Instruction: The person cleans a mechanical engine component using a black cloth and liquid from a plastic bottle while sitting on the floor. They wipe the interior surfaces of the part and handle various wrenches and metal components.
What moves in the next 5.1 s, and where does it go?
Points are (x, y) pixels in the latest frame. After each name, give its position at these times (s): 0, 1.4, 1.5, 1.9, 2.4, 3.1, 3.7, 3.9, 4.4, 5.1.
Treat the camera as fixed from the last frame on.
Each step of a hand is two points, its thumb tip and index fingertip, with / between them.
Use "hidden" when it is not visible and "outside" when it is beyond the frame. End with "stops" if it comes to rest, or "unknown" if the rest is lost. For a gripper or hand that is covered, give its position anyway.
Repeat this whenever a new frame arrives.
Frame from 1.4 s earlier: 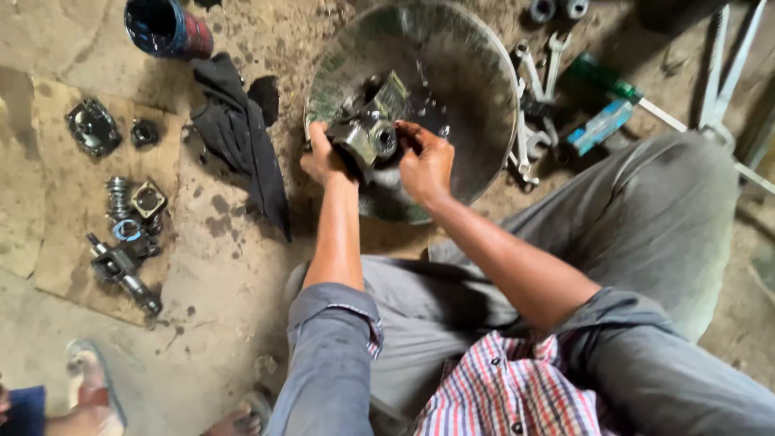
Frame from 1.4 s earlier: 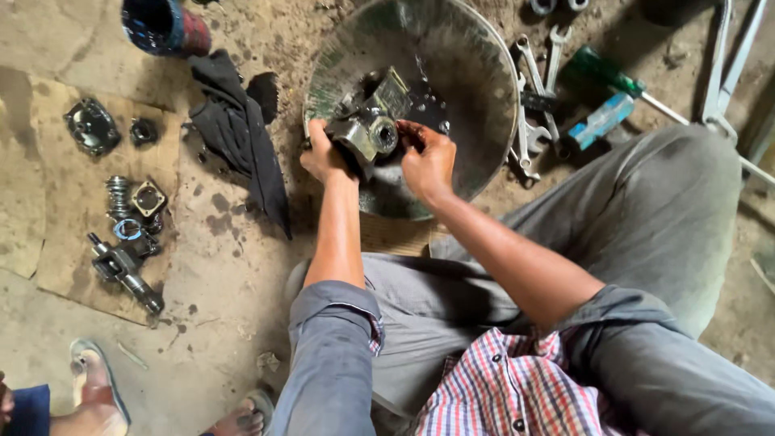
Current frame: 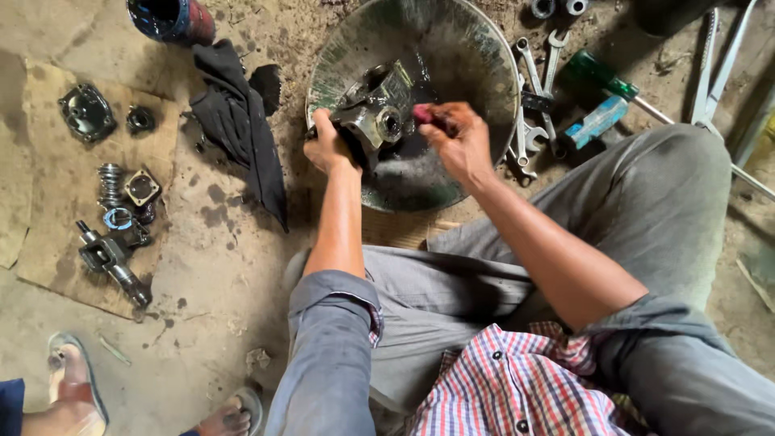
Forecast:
small pink rag: (426, 115) (404, 131) (406, 132) (426, 84) (419, 106) (423, 133) (417, 109) (420, 109) (426, 111) (419, 108)
right hand: (422, 132)/(426, 112) (414, 128)/(412, 122) (417, 124)/(417, 118) (435, 107)/(427, 81) (408, 139)/(414, 113) (436, 157)/(424, 135) (413, 141)/(414, 114) (393, 175)/(391, 150) (439, 137)/(433, 122) (406, 157)/(419, 109)

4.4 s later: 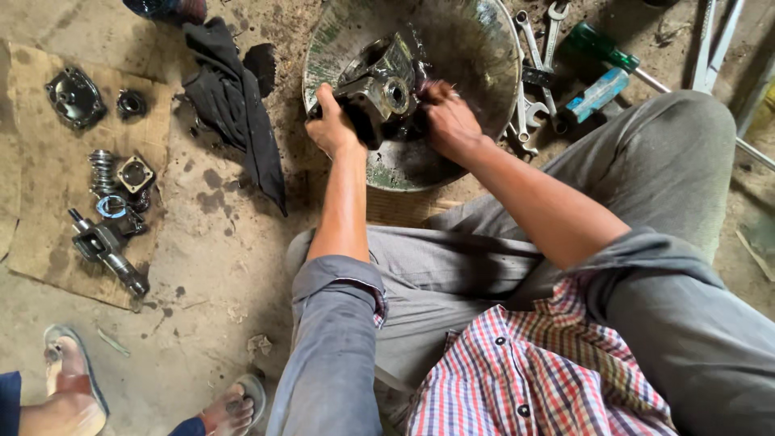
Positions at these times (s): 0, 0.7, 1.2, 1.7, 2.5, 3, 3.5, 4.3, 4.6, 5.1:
metal gearbox housing: (377, 88) (372, 87) (371, 86) (369, 90) (369, 91) (375, 97) (391, 118) (392, 101) (394, 101) (394, 85)
small pink rag: (423, 92) (415, 91) (412, 99) (409, 104) (405, 112) (414, 46) hidden hidden hidden hidden
left hand: (324, 86)/(334, 109) (322, 87)/(330, 112) (320, 84)/(327, 107) (319, 90)/(330, 107) (316, 90)/(330, 106) (324, 89)/(335, 100) (353, 77)/(325, 62) (376, 99)/(330, 48) (379, 108)/(338, 44) (377, 104)/(346, 26)
right hand: (437, 119)/(430, 104) (404, 141)/(416, 92) (402, 138)/(422, 85) (418, 103)/(420, 94) (411, 130)/(409, 107) (421, 23)/(397, 52) (435, 105)/(438, 96) (436, 115)/(428, 99) (440, 118)/(437, 105) (447, 86)/(417, 51)

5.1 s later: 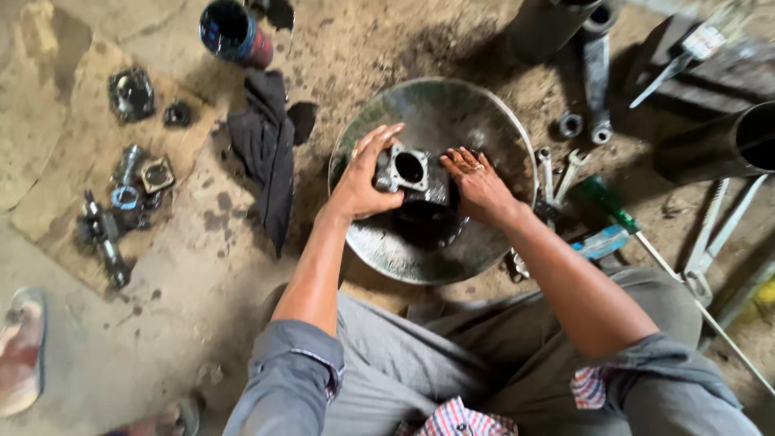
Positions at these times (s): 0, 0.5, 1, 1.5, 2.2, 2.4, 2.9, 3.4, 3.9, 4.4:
metal gearbox housing: (417, 183) (414, 178) (416, 173) (409, 178) (403, 165) (405, 173) (412, 173) (416, 183) stops
small pink rag: hidden hidden (424, 152) (433, 159) (443, 168) hidden hidden hidden hidden hidden
left hand: (398, 196)/(394, 130) (398, 198)/(392, 125) (403, 192)/(408, 122) (405, 198)/(406, 114) (392, 157)/(394, 109) (387, 152)/(394, 115) (396, 147)/(396, 112) (391, 152)/(380, 132) (406, 168)/(403, 136) (392, 149)/(373, 146)
right hand: (461, 197)/(445, 160) (463, 198)/(439, 175) (439, 167)/(439, 150) (413, 150)/(421, 149) (446, 199)/(443, 162) (449, 203)/(449, 161) (454, 195)/(451, 156) (461, 212)/(452, 169) (429, 232)/(458, 151) (426, 228)/(450, 157)

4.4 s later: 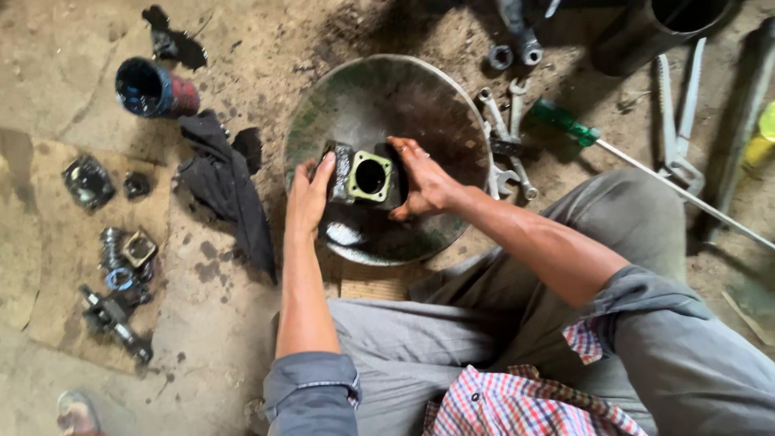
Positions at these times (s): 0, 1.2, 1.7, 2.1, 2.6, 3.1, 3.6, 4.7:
metal gearbox housing: (366, 177) (365, 165) (362, 165) (342, 168) (358, 158) (360, 154) (356, 160) (363, 153)
small pink rag: hidden (413, 168) (417, 167) (400, 166) (376, 165) (392, 132) (385, 149) (415, 150)
left hand: (327, 154)/(313, 156) (337, 154)/(317, 140) (335, 154)/(312, 142) (342, 145)/(308, 140) (337, 141)/(315, 137) (352, 143)/(313, 137) (348, 145)/(316, 142) (349, 138)/(315, 133)
right hand: (394, 215)/(392, 138) (427, 191)/(421, 166) (428, 189)/(420, 181) (373, 177)/(354, 137) (401, 191)/(383, 174) (387, 145)/(393, 135) (387, 155)/(391, 141) (429, 182)/(412, 166)

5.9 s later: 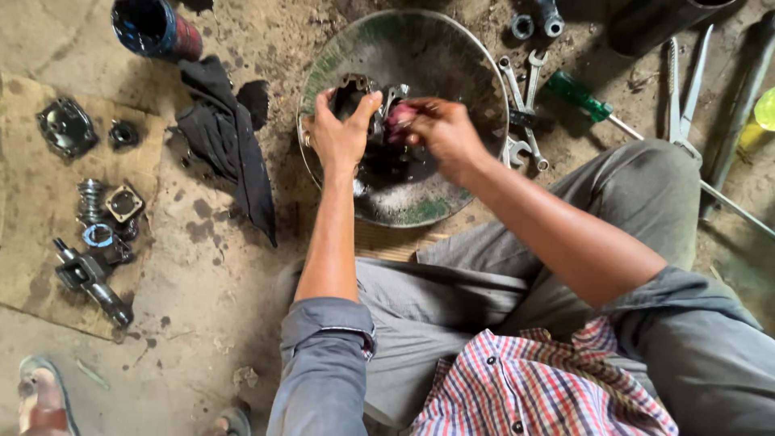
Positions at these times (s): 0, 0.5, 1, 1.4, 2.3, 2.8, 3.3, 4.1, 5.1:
small pink rag: (400, 120) (401, 123) (408, 109) (413, 98) (428, 111) (436, 118) (438, 119) (441, 120) (373, 78)
right hand: (405, 119)/(399, 110) (427, 132)/(398, 123) (413, 114)/(401, 92) (406, 106)/(426, 89) (448, 143)/(435, 105) (459, 112)/(445, 95) (411, 116)/(421, 100) (447, 129)/(433, 104) (387, 109)/(380, 78)

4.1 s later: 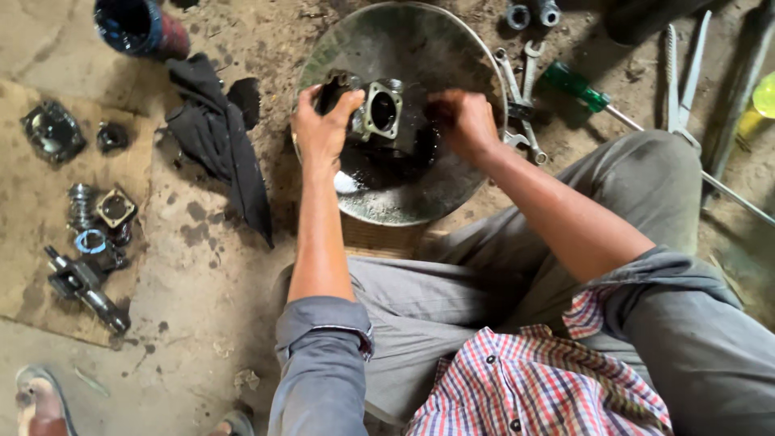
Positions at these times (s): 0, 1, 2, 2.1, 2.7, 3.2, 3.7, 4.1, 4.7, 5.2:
small pink rag: (436, 111) (364, 70) (379, 85) (382, 74) (378, 77) (379, 65) (382, 67) (386, 71) (389, 90) (405, 55)
left hand: (359, 93)/(326, 82) (361, 88)/(324, 78) (386, 126)/(329, 73) (387, 127)/(328, 73) (390, 120)/(326, 70) (386, 119)/(342, 76) (394, 120)/(347, 77) (395, 122)/(343, 77) (397, 117)/(337, 69) (398, 125)/(334, 73)
right hand: (442, 120)/(427, 95) (380, 102)/(371, 69) (387, 88)/(393, 79) (381, 78)/(391, 71) (386, 82)/(389, 81) (383, 75)/(386, 70) (381, 75)/(390, 71) (389, 77)/(397, 64) (397, 88)/(397, 80) (416, 57)/(420, 52)

